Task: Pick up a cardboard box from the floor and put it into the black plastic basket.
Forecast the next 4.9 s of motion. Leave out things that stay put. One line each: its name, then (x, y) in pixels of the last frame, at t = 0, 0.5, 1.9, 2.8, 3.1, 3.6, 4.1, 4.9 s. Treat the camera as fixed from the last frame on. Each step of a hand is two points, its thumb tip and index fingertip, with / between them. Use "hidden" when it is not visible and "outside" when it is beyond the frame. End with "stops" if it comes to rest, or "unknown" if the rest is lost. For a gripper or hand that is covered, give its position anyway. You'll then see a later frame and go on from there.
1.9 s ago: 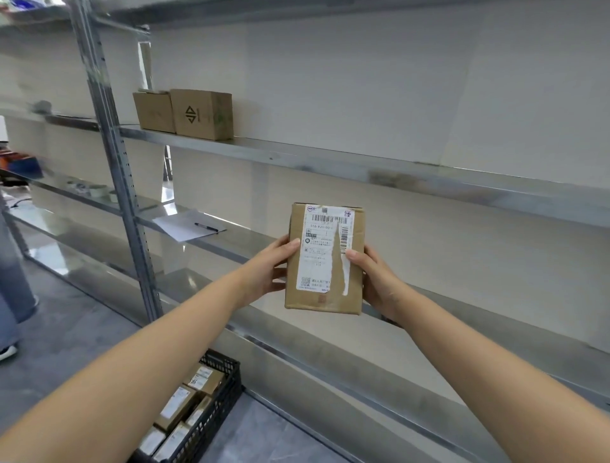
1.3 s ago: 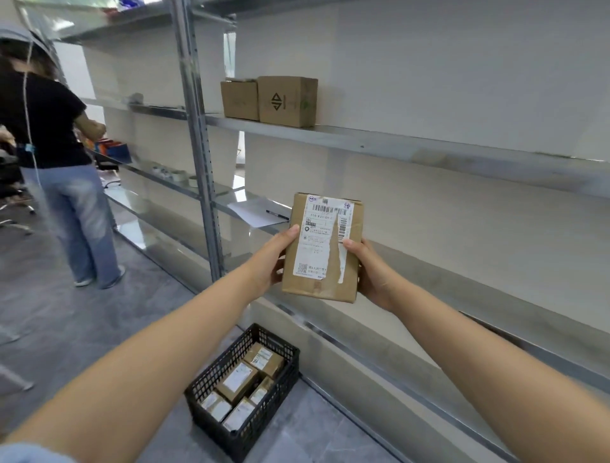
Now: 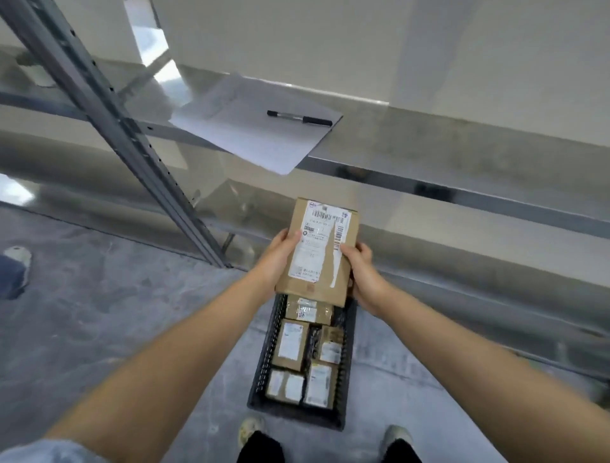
cardboard box with torn white label: (318, 251) (303, 298) (296, 312) (301, 349) hidden hidden hidden hidden
left hand: (298, 231)/(302, 231) (290, 285)/(292, 283) (286, 303)/(288, 298) (488, 37)/(468, 31) outside unknown
right hand: (338, 243)/(350, 240) (317, 295)/(323, 292) (312, 304)/(323, 300) (590, 45)/(569, 39) outside unknown

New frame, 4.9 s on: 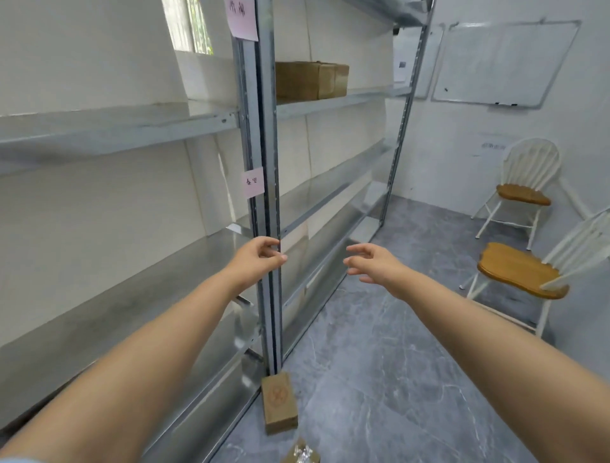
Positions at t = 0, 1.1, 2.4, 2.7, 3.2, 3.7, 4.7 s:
taped cardboard box with red stripe: (302, 453) (302, 453) (206, 259) (198, 210) (222, 207) (192, 212) hidden
left hand: (287, 256)/(281, 243) outside (181, 257)/(169, 266) (196, 214)/(175, 215) (221, 188)/(181, 198) (184, 220)/(164, 211) unknown
right hand: (344, 261)/(345, 251) (303, 427)/(302, 422) (223, 231)/(219, 231) (225, 191)/(212, 183) (231, 186)/(225, 185) (222, 198)/(202, 200) unknown

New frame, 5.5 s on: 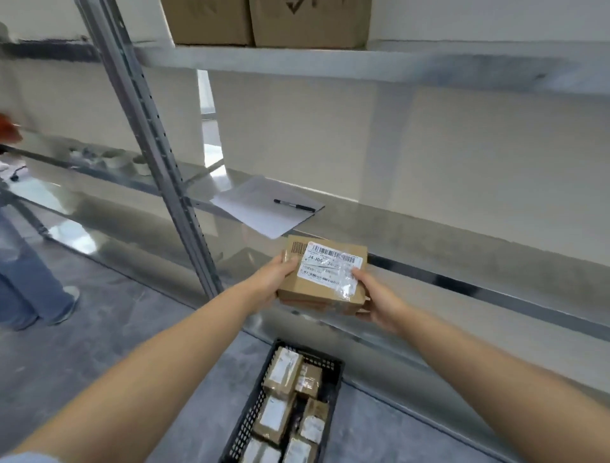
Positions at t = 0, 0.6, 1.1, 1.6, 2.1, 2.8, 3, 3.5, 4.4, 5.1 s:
taped cardboard box with red stripe: (324, 274) (318, 347) (314, 370) (316, 374) (315, 373) (316, 375) (316, 375) (313, 377) hidden hidden
left hand: (298, 256)/(303, 255) (303, 333)/(307, 330) (301, 359)/(302, 358) (305, 363)/(299, 354) (297, 365)/(302, 360) (302, 370)/(302, 358) (301, 372)/(302, 358) (305, 362)/(301, 350) (348, 252)/(351, 245) outside
right hand: (351, 271)/(342, 274) (337, 354)/(339, 346) (327, 371)/(330, 363) (330, 378)/(333, 376) (335, 381)/(335, 375) (328, 384)/(330, 375) (327, 387)/(331, 374) (324, 378)/(334, 369) (395, 268)/(411, 255) unknown

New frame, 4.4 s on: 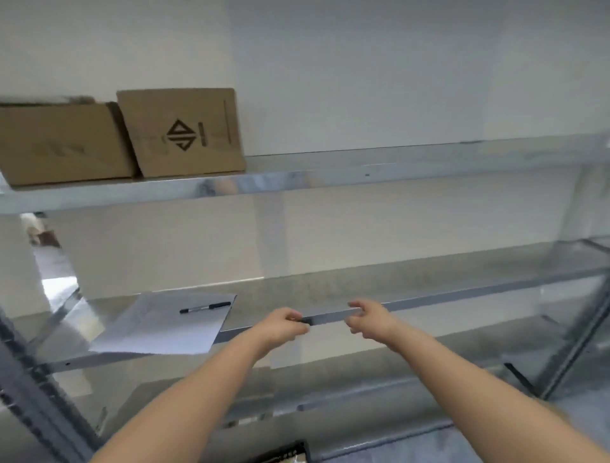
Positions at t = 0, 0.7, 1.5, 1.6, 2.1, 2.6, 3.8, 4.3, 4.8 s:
left hand: (310, 326)/(304, 319) outside outside outside outside outside outside outside outside
right hand: (348, 320)/(348, 305) outside outside outside outside outside outside outside outside

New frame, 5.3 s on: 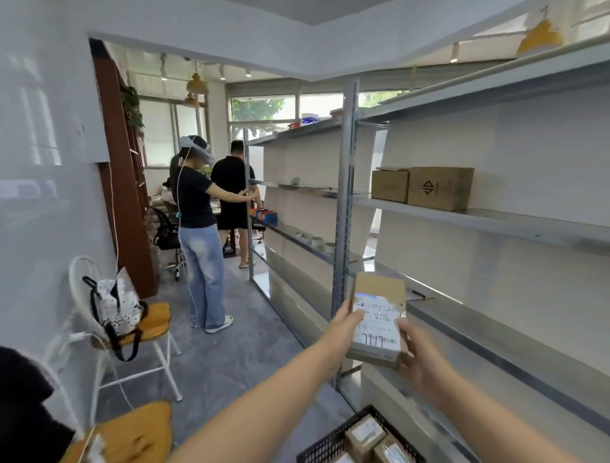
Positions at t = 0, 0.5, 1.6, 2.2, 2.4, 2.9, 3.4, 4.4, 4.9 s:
small cardboard box with handwritten label: (377, 318) (331, 291) (351, 335) (342, 447) (336, 462) (340, 452) (348, 384) hidden hidden
left hand: (362, 314)/(365, 299) (316, 279)/(326, 281) (350, 324)/(354, 330) (343, 432)/(345, 432) (335, 446)/(337, 445) (334, 444)/(337, 437) (366, 378)/(367, 382) outside outside
right hand: (395, 322)/(385, 323) (343, 292)/(340, 290) (356, 341)/(362, 343) (348, 458)/(351, 453) outside (346, 461)/outside (389, 412)/(397, 423) outside unknown

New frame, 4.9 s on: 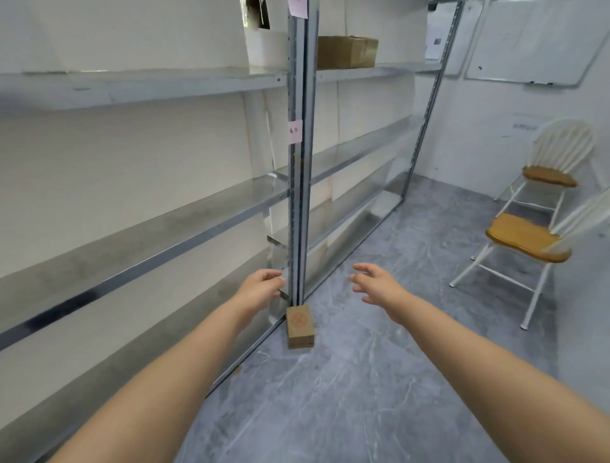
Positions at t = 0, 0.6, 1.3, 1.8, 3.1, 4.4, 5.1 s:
cardboard box with round red logo: (299, 327) (299, 327) (299, 327) (300, 328) (272, 135) (269, 129) (283, 122)
left hand: (284, 277)/(283, 273) (301, 219)/(300, 220) (298, 295)/(297, 297) (293, 329)/(289, 332) (281, 109)/(286, 123) (274, 107)/(276, 122) (293, 98)/(269, 115)
right hand: (351, 276)/(352, 268) (335, 223)/(334, 222) (321, 289)/(319, 288) (304, 326)/(305, 325) (294, 124)/(281, 135) (296, 110)/(284, 118) (310, 119)/(295, 122)

